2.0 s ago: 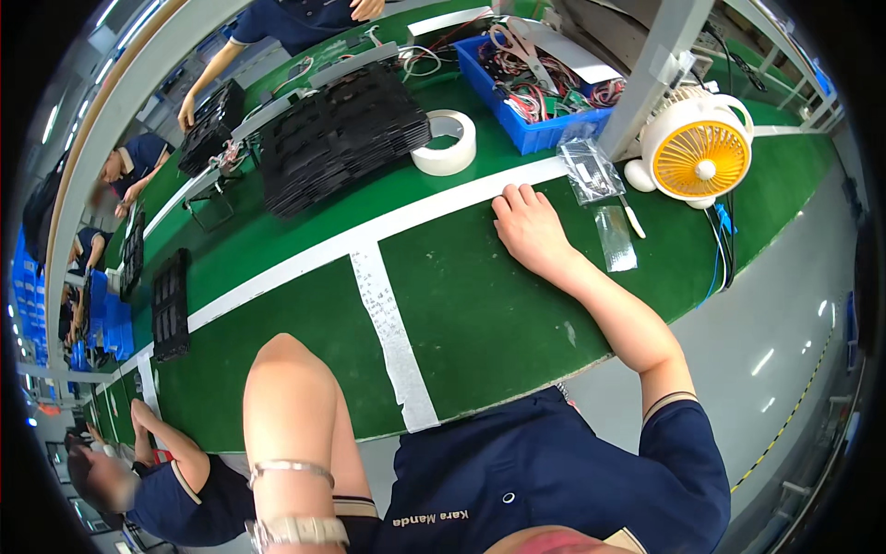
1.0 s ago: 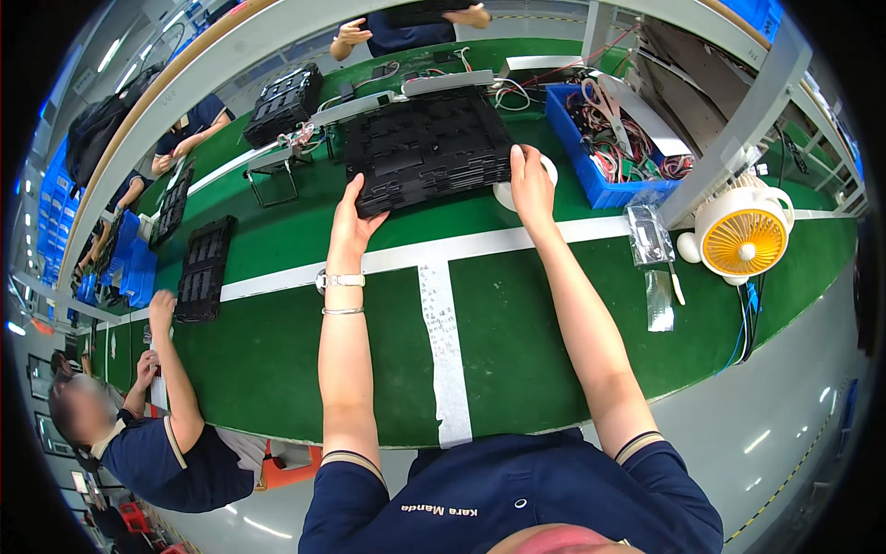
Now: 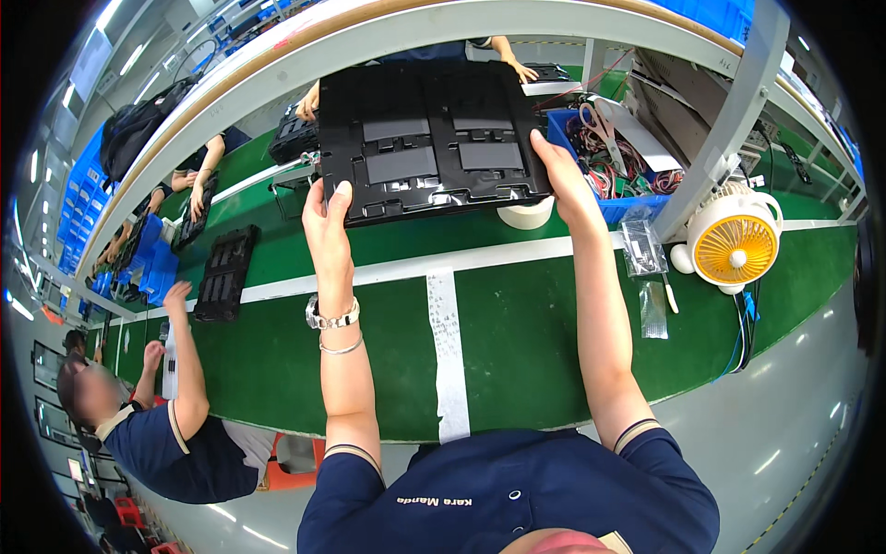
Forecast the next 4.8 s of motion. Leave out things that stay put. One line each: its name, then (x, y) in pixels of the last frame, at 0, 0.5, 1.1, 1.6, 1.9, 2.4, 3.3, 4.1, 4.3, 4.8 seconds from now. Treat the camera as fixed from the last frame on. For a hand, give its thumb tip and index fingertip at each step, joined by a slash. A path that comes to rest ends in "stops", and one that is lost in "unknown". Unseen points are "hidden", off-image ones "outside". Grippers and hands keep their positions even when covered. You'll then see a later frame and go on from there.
stack of black plastic trays: (432, 145) (434, 287) (480, 326) (487, 327) (487, 328) (486, 355) stops
black plastic tray: (432, 136) (433, 279) (480, 321) (487, 321) (487, 321) (485, 350) stops
dark gray rectangular plate: hidden (443, 223) (455, 279) (457, 278) (455, 281) (446, 317) (441, 314) (440, 310) (435, 296) (419, 309)
dark gray rectangular plate: (482, 118) (467, 247) (489, 283) (489, 282) (489, 284) (479, 310) stops
dark gray rectangular plate: (490, 155) (492, 271) (523, 287) (524, 286) (524, 286) (516, 308) stops
dark gray rectangular plate: hidden (385, 268) (442, 346) (450, 348) (451, 351) (451, 385) stops
dark gray rectangular plate: (396, 126) (405, 293) (477, 351) (486, 350) (486, 352) (489, 380) stops
dark gray rectangular plate: (401, 165) (428, 321) (512, 355) (522, 351) (523, 353) (525, 374) stops
left hand: (342, 185)/(342, 176) (388, 363)/(390, 352) (503, 433)/(518, 425) (456, 305)/(457, 281) (456, 314)/(455, 286) (457, 333)/(458, 300) (448, 322)/(445, 296) (428, 295)/(440, 293) (429, 296)/(435, 287) (421, 299)/(429, 295)
right hand: (534, 131)/(512, 148) (506, 229)/(506, 236) (517, 243)/(520, 245) (512, 258)/(518, 239) (514, 261)/(515, 240) (502, 285)/(500, 262) (505, 280)/(501, 263) (504, 280)/(500, 263) (507, 280)/(502, 261) (477, 302)/(471, 286)

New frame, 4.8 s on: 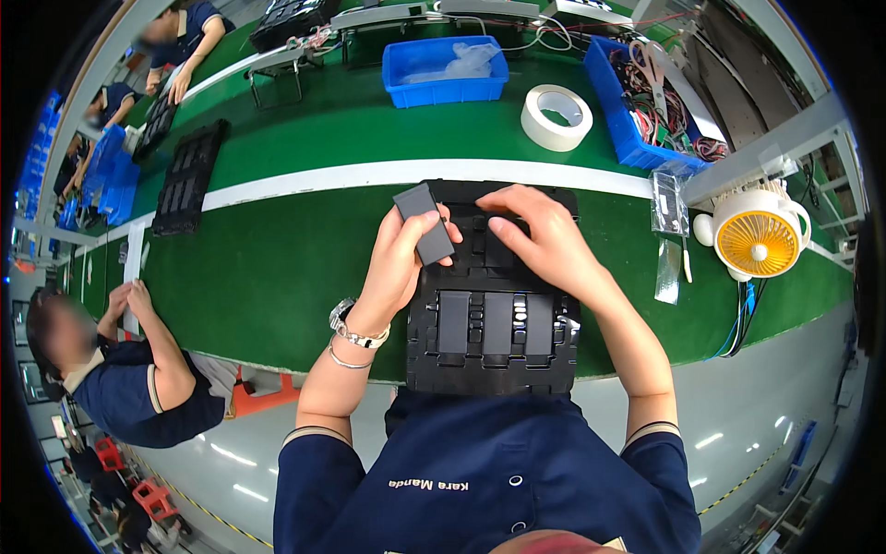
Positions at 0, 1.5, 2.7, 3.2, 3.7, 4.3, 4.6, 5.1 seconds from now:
dark gray rectangular plate: (424, 224) (426, 243) (443, 257) (452, 239) (452, 225) stops
dark gray rectangular plate: (498, 245) (498, 245) (498, 245) (498, 245) (525, 228) (433, 248) (441, 262) (443, 266)
left hand: (429, 213)/(438, 209) (445, 217)/(436, 240) (465, 240)/(457, 253) (452, 231)/(460, 224) (454, 222)/(454, 199) (443, 220)/(445, 241) (462, 238)/(458, 255) (466, 243)/(463, 258)
right hand: (498, 225)/(492, 204) (472, 268)/(460, 241) (472, 253)/(474, 268) (507, 254)/(505, 217) (533, 215)/(531, 203) (487, 261)/(482, 246) (475, 258)/(474, 264) (474, 261)/(479, 274)

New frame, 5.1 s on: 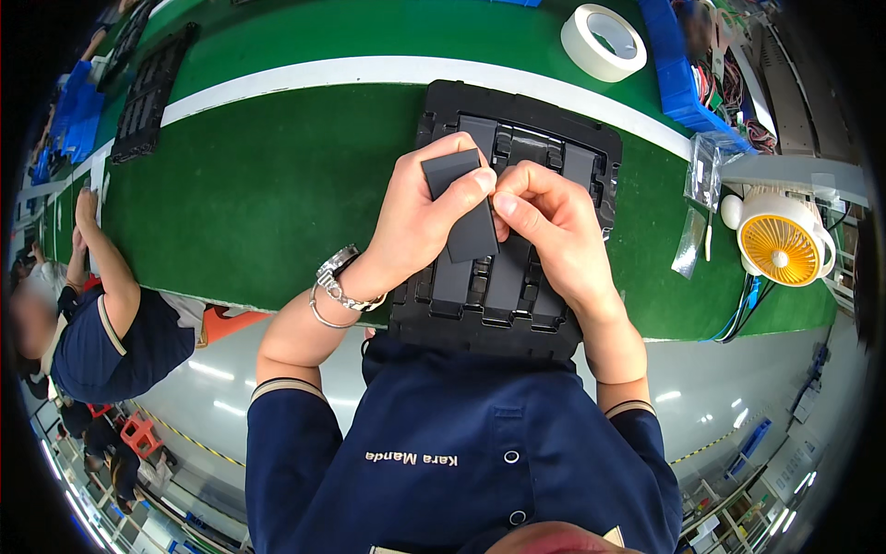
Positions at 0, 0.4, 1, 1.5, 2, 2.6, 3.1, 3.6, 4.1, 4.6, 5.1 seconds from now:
dark gray rectangular plate: (461, 206) (476, 212) (529, 165) stops
dark gray rectangular plate: (577, 169) (577, 169) (577, 177) (576, 182) (438, 177) (450, 200) (452, 206) (454, 202) (466, 209) (562, 183) (573, 181)
left hand: (490, 172)/(481, 190) (496, 163)/(493, 175) (463, 132)/(468, 101) (492, 157)/(500, 133) (443, 114)/(468, 150) (480, 164)/(468, 181) (484, 169)/(470, 188) (480, 167)/(466, 187) (484, 159)/(475, 188) (476, 158)/(488, 157) (452, 131)/(472, 124)
right hand: (497, 197)/(499, 214) (509, 183)/(501, 184) (548, 145)/(545, 122) (580, 195)/(584, 156) (492, 218)/(493, 194) (487, 189)/(488, 200) (487, 191)/(490, 205) (490, 187)/(483, 201) (488, 191)/(488, 216) (572, 168)/(562, 138) (597, 192)/(605, 150)

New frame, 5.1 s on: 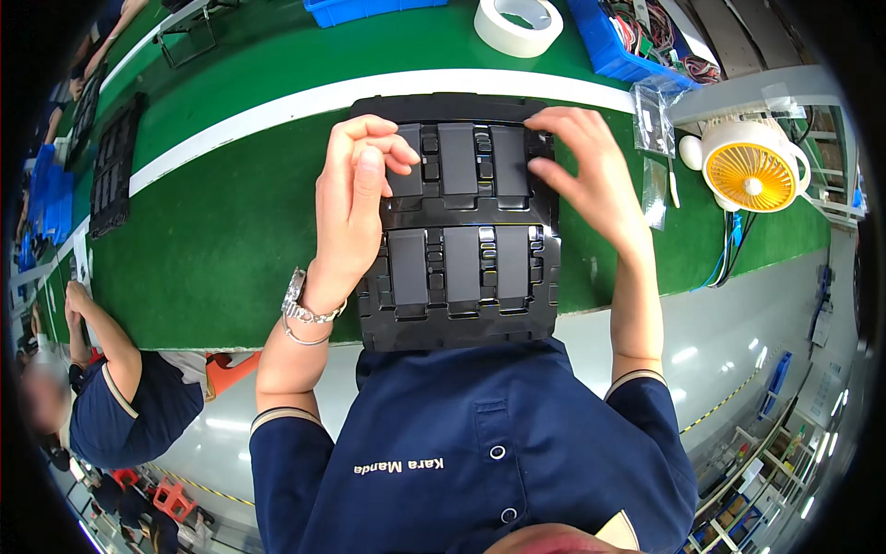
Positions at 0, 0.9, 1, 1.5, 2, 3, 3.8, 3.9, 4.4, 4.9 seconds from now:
dark gray rectangular plate: (408, 267) (408, 267) (408, 267) (408, 267) (408, 267) (408, 267) (403, 268) (401, 268) (407, 174) (381, 206)
left hand: (369, 144)/(392, 132) (356, 143)/(376, 123) stops
right hand: (537, 166)/(534, 122) (568, 175)/(580, 126) (572, 172)/(582, 127) (547, 177)/(520, 146) (561, 165)/(533, 142) (527, 121)/(530, 114) (413, 290)/(393, 253) (410, 287)/(392, 255) (447, 203)/(431, 181) (420, 187)/(420, 197)

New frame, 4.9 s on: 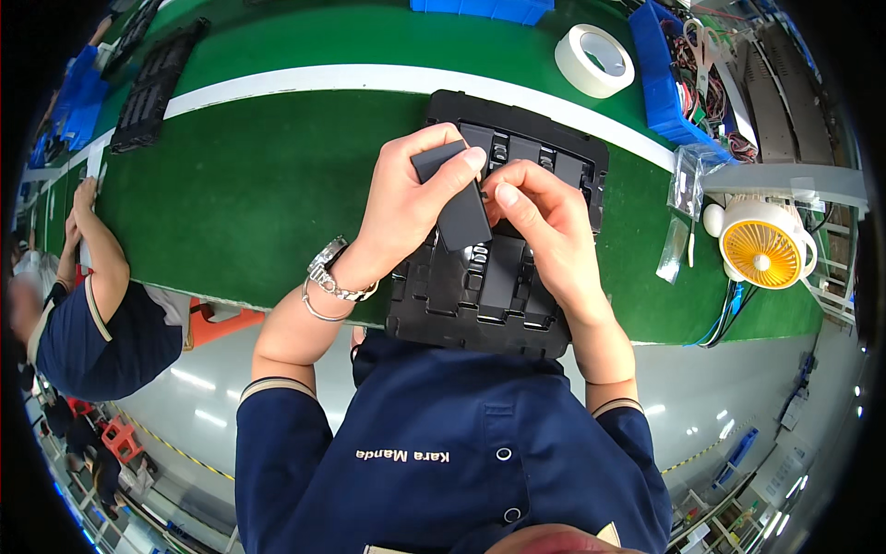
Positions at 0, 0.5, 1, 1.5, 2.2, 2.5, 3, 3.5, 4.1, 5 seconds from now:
dark gray rectangular plate: (453, 197) (458, 206) (465, 207) (454, 234) hidden hidden hidden hidden hidden hidden
dark gray rectangular plate: (500, 273) (500, 273) (500, 273) (500, 273) (501, 256) (470, 249) (483, 260) (479, 261) (482, 261) (493, 276)
left hand: (478, 154)/(463, 182) (485, 168)/(469, 189) (489, 162)/(478, 193) (484, 206)/(454, 196) (476, 201)/(506, 242) (496, 204)/(485, 230) (517, 227)/(495, 247) (511, 231)/(492, 246) (512, 231)/(494, 248) (507, 256)/(499, 248)
right hand: (496, 189)/(488, 199) (489, 196)/(493, 214) (504, 184)/(495, 211) (516, 271)/(523, 224) (516, 295)/(520, 271) (543, 260)/(535, 251) (521, 256)/(513, 267) (528, 252)/(517, 259) (533, 252)/(517, 268) (549, 277)/(558, 253)

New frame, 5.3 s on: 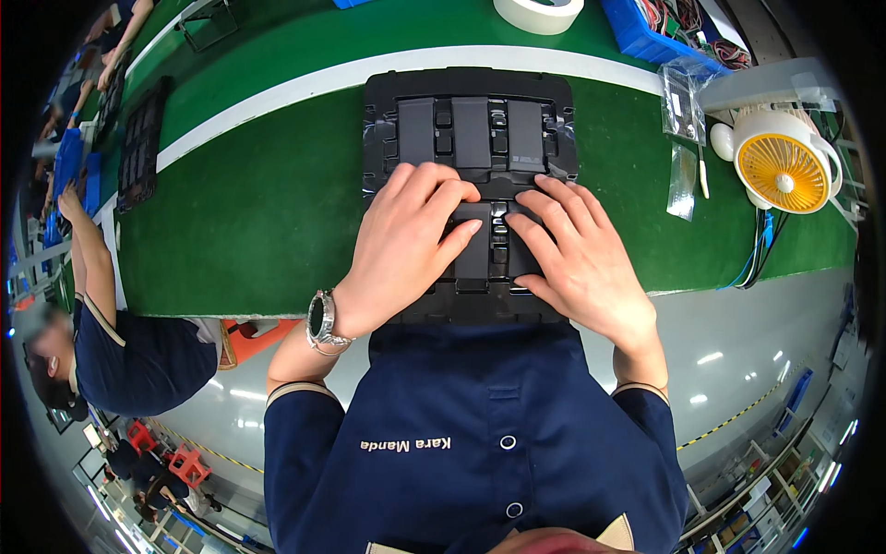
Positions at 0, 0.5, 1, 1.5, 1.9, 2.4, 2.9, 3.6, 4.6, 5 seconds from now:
black plastic tray: (471, 188) (471, 188) (471, 188) (471, 188) (471, 188) (471, 188) (471, 188) (469, 191) (276, 148) (273, 146)
dark gray rectangular plate: (417, 133) (417, 133) (417, 133) (417, 133) (417, 133) (417, 133) (417, 133) (417, 133) (228, 116) (230, 119)
dark gray rectangular plate: (472, 133) (472, 133) (472, 133) (472, 133) (472, 133) (472, 133) (472, 133) (472, 133) (261, 104) (258, 100)
dark gray rectangular plate: (525, 137) (525, 137) (525, 137) (525, 137) (525, 137) (525, 137) (525, 137) (525, 137) (300, 92) (292, 89)
dark gray rectangular plate: hidden hidden hidden hidden hidden hidden hidden (416, 243) (232, 189) hidden
dark gray rectangular plate: (472, 242) (472, 242) (472, 242) (472, 242) (472, 242) (472, 242) (472, 242) (472, 242) (266, 180) hidden
dark gray rectangular plate: (523, 245) (542, 199) (450, 245) (435, 228) (439, 225) (448, 227) (467, 242) (525, 241) (307, 170) (297, 171)
left hand: (468, 227)/(468, 195) (478, 275)/(485, 224) (426, 178)/(485, 212) (466, 198)/(450, 222) (470, 191)/(450, 219) (470, 185)/(466, 207) (484, 200)/(482, 203) (377, 219)/(354, 175) (208, 181)/(208, 159) (278, 128)/(296, 108)
right hand: (529, 276)/(521, 225) (566, 220)/(576, 202) (478, 278)/(469, 274) (477, 234)/(476, 232) (473, 224)/(479, 227) (486, 212)/(479, 222) (497, 222)/(491, 212) (532, 284)/(532, 280) (492, 192)/(485, 167) (425, 146)/(418, 131)

